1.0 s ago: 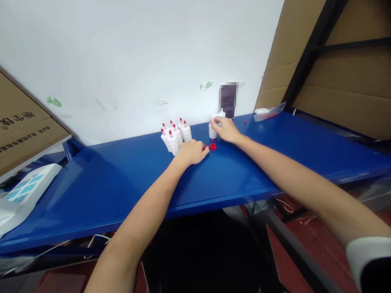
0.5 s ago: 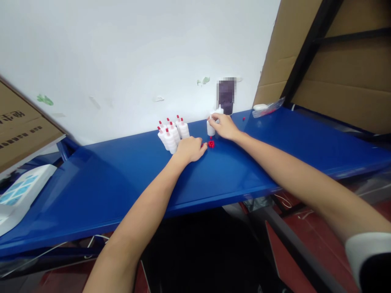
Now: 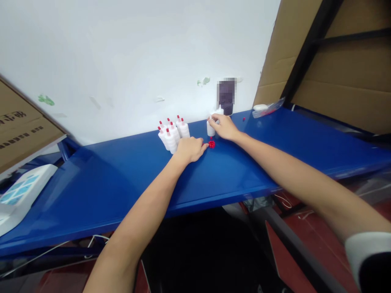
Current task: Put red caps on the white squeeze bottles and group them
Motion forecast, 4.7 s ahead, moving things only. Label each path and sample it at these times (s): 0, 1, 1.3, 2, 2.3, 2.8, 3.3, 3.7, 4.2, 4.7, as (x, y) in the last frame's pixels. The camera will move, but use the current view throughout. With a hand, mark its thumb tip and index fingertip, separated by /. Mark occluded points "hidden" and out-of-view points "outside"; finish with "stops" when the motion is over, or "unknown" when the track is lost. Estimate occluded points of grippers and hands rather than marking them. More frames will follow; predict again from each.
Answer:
white squeeze bottle: (211, 129) (211, 129) (211, 129) (195, 140) (190, 155) (189, 161) (190, 160) (196, 156) (197, 146) (196, 145)
left hand: (209, 144)/(200, 146) (206, 144)/(199, 149) (205, 143)/(198, 153) (196, 146)/(192, 153) (184, 146)/(180, 155) (186, 147)/(183, 156) (185, 147)/(179, 158) (187, 148)/(186, 156) (191, 149)/(186, 157) (195, 152)/(190, 159)
right hand: (209, 120)/(208, 124) (209, 120)/(209, 125) (208, 121)/(208, 125) (193, 138)/(190, 138) (187, 147)/(186, 152) (185, 155)/(178, 154) (185, 162)/(180, 161) (187, 154)/(182, 156) (186, 136)/(193, 152) (188, 136)/(195, 147)

